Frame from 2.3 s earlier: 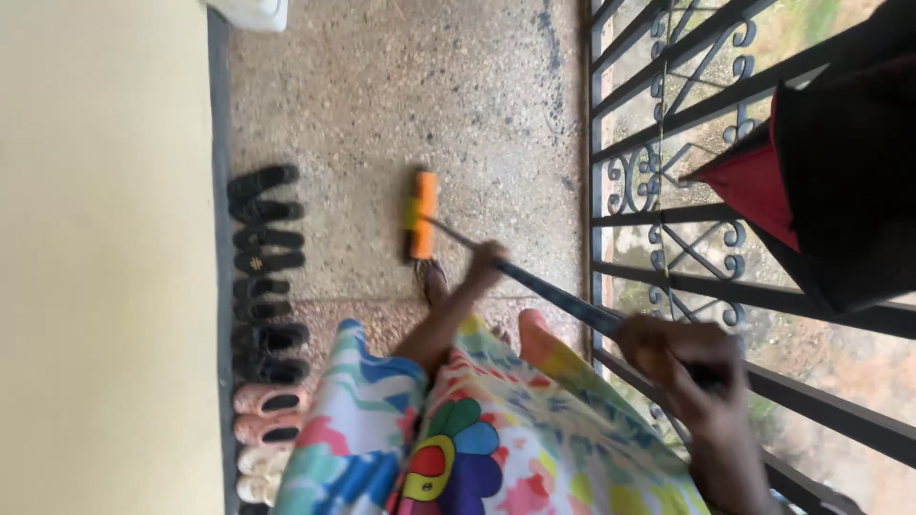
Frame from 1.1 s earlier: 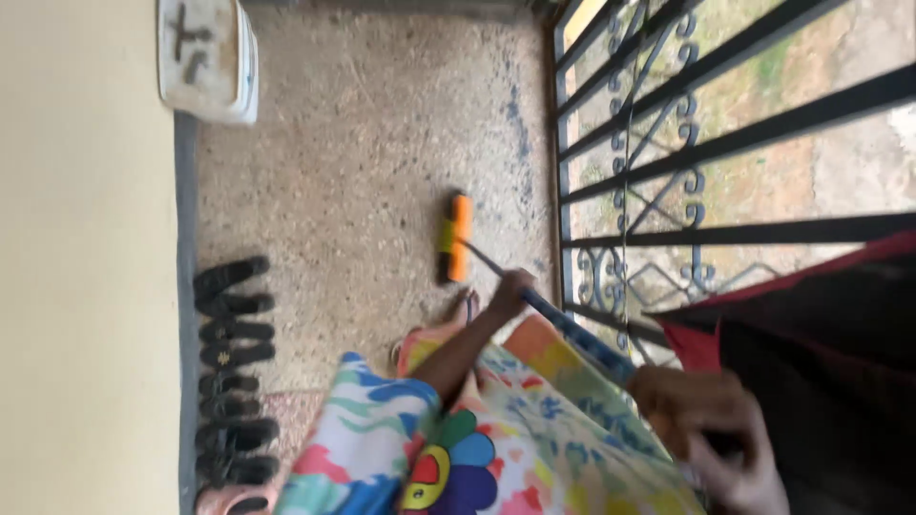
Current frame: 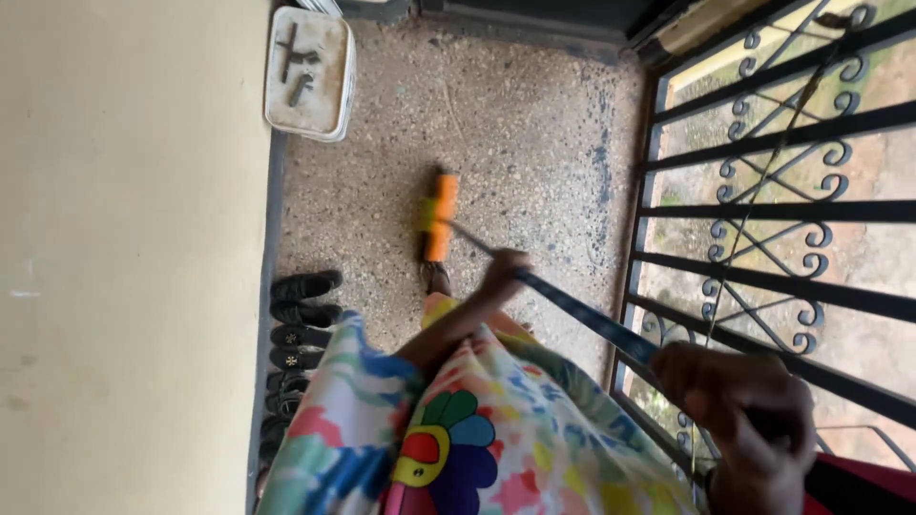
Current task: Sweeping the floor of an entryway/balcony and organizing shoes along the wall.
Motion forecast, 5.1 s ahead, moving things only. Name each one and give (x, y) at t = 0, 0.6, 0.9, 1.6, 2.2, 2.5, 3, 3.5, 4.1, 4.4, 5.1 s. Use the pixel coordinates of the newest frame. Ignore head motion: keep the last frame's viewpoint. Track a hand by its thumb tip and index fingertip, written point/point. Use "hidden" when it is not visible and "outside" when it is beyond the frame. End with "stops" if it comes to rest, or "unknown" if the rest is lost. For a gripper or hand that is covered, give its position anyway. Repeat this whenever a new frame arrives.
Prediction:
orange broom with blue striped handle: (442, 217) (451, 139) (448, 102) (579, 72) outside outside outside outside (798, 16) outside (802, 94)
left hand: (529, 277)/(519, 277) (545, 232)/(532, 234) (524, 186)/(517, 187) (657, 180)/(645, 171) (594, 62)/(585, 63) (682, 59)/(678, 61) (685, 106)/(678, 107) (683, 134)/(679, 133) (691, 148)/(685, 147) (671, 125)/(664, 123) (659, 237)/(661, 227)
right hand: (692, 399)/(686, 373) (765, 311)/(768, 323) (800, 185)/(790, 209) unknown

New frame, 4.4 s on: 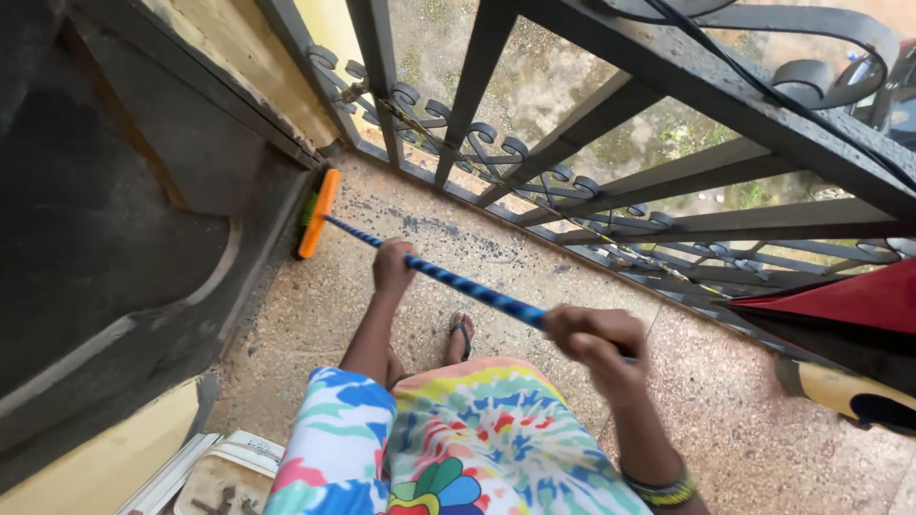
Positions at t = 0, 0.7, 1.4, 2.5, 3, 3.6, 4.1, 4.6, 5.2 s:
orange broom with blue striped handle: (319, 215) (429, 256) (463, 254) (283, 363) (395, 309) (370, 420) (400, 409) (482, 298) (400, 500)
left hand: (418, 250)/(414, 257) (523, 339)/(514, 332) (486, 357)/(472, 358) (443, 382)/(430, 367) (493, 326)/(488, 327) (495, 452)/(487, 457) (481, 420)/(481, 425) (614, 341)/(606, 341) (457, 493)/(460, 500)
right hand: (586, 344)/(602, 365) outside outside (696, 401)/(702, 414) (645, 462)/(671, 471) outside outside unknown

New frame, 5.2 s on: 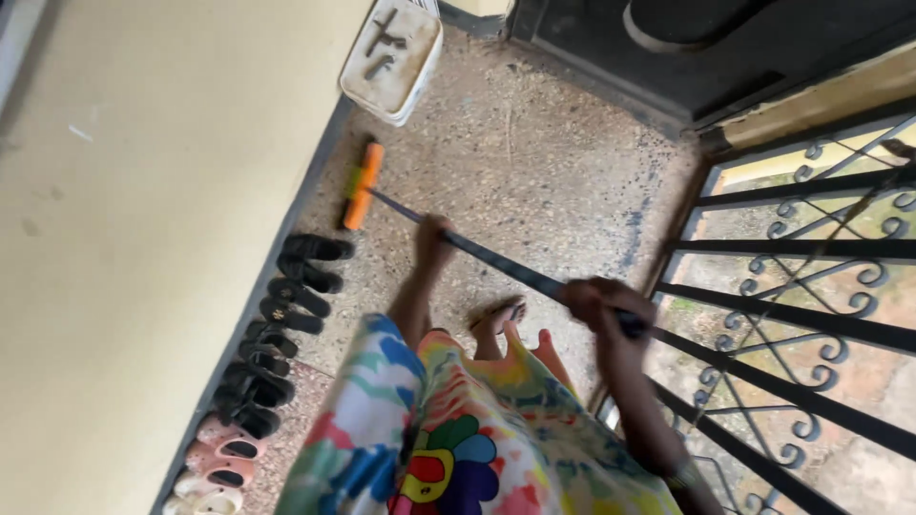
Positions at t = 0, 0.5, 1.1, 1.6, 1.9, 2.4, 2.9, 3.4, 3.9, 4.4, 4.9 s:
orange broom with blue striped handle: (364, 186) (493, 245) (393, 169) (553, 283) (552, 267) (572, 262) (577, 268) (577, 268) (577, 268) hidden hidden
black leather loafer: (318, 248) (318, 248) (318, 248) (318, 248) (318, 248) (318, 248) (318, 248) (318, 248) (318, 248) (317, 219) (323, 212)
left hand: (456, 225)/(449, 228) (544, 318)/(541, 316) (478, 235)/(459, 231) (695, 373)/(679, 354) (733, 388)/(720, 352) (715, 347)/(719, 309) (488, 293)/(474, 270) (356, 332)/(353, 330) (345, 271)/(344, 271) (340, 229)/(324, 228) (341, 221)/(336, 215)
right hand: (590, 298)/(582, 305) (657, 452)/(655, 429) (582, 325)/(581, 347) outside outside outside (663, 313)/(695, 309) (384, 267)/(381, 256) (356, 223)/(354, 218) (341, 212)/(338, 205) (345, 211)/(343, 209)

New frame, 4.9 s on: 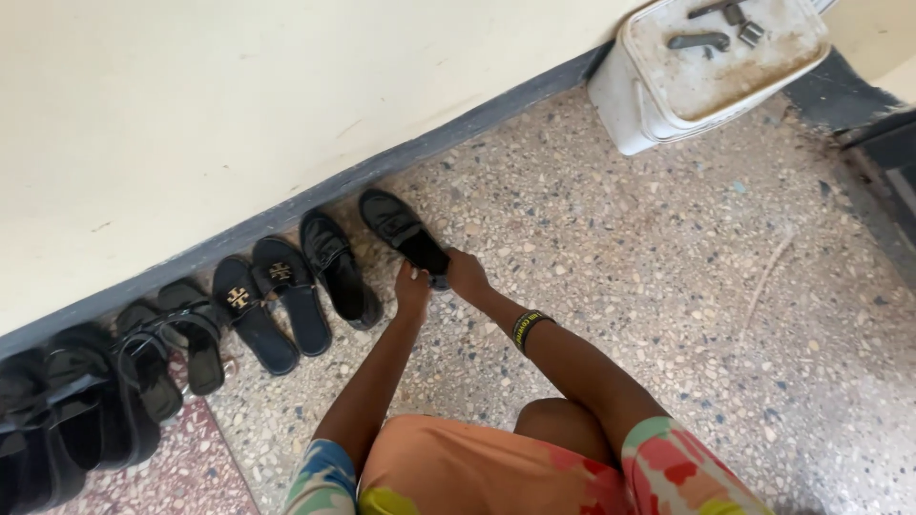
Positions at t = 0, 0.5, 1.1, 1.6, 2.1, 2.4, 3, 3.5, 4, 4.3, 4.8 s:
black leather loafer: (404, 236) (499, 185) (469, 192) stops
black leather loafer: (339, 267) (339, 267) (339, 267) (319, 264) (423, 216) (452, 208) (425, 215) stops
black slide sandal with gold emblem: (292, 293) (292, 293) (292, 293) (292, 293) (292, 293) (292, 293) (292, 293) (268, 298) (358, 249) (400, 220) (376, 239)
left hand: (425, 268)/(421, 254) (497, 226)/(487, 208) (369, 281)/(370, 269) (341, 308)/(331, 297) (441, 270)/(432, 252) (472, 267)/(452, 237) (311, 294)/(303, 281) (287, 317)/(256, 303) (381, 280)/(356, 257) (415, 249)/(400, 231) (279, 314)/(260, 307)
right hand: (446, 259)/(441, 254) (537, 217)/(529, 207) (420, 240)/(420, 232) (348, 289)/(351, 280) (450, 253)/(451, 242) (485, 235)/(485, 226) (354, 240)/(353, 237) (307, 323)/(283, 300) (387, 280)/(379, 256) (421, 254)/(415, 227) (321, 278)/(307, 273)

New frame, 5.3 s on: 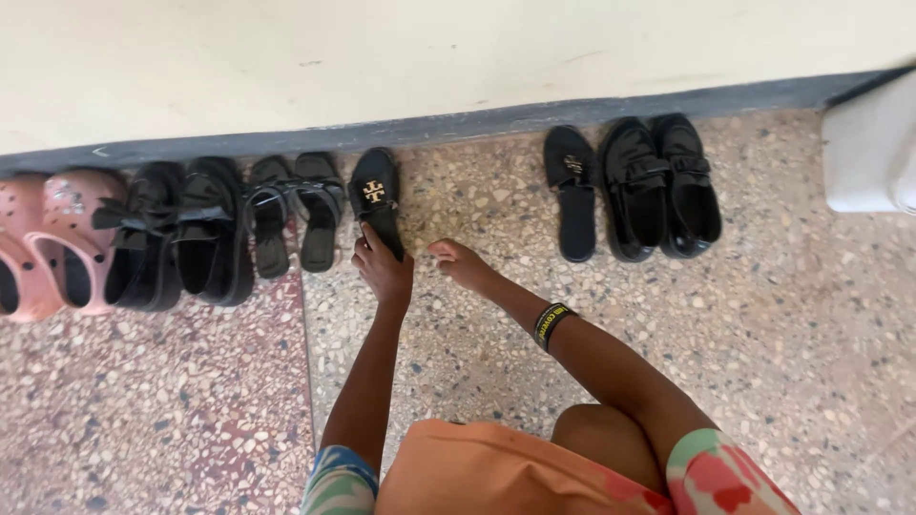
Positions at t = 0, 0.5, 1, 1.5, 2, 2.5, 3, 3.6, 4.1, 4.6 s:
orange broom with blue striped handle: hidden hidden hidden outside outside outside outside outside (421, 340) outside
black slide sandal with gold emblem: (378, 205) (515, 200) (538, 229) stops
left hand: (408, 258)/(365, 224) (512, 254)/(499, 213) (515, 270)/(504, 237) outside unknown
right hand: (437, 264)/(429, 247) (514, 252)/(512, 228) (539, 265)/(534, 253) outside unknown

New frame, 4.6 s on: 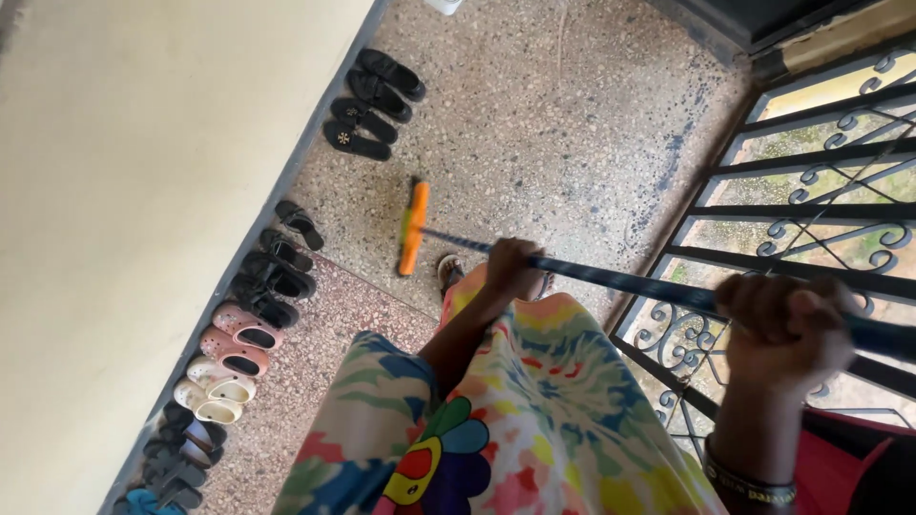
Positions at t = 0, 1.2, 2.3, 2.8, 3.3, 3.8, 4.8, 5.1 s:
orange broom with blue striped handle: (414, 227) (394, 246) (455, 146) (655, 122) (482, 48) (723, 129) (737, 75) outside
left hand: (540, 258)/(531, 261) (563, 262)/(560, 258) (621, 208)/(617, 206) (738, 172)/(734, 170) (627, 111)/(640, 81) (837, 164)/(827, 161) (822, 67)/(822, 68) (780, 33)/(787, 27)
right hand: (797, 300)/(784, 325) (798, 284)/(782, 293) (878, 263)/(878, 279) outside (871, 136)/(869, 142) outside outside outside

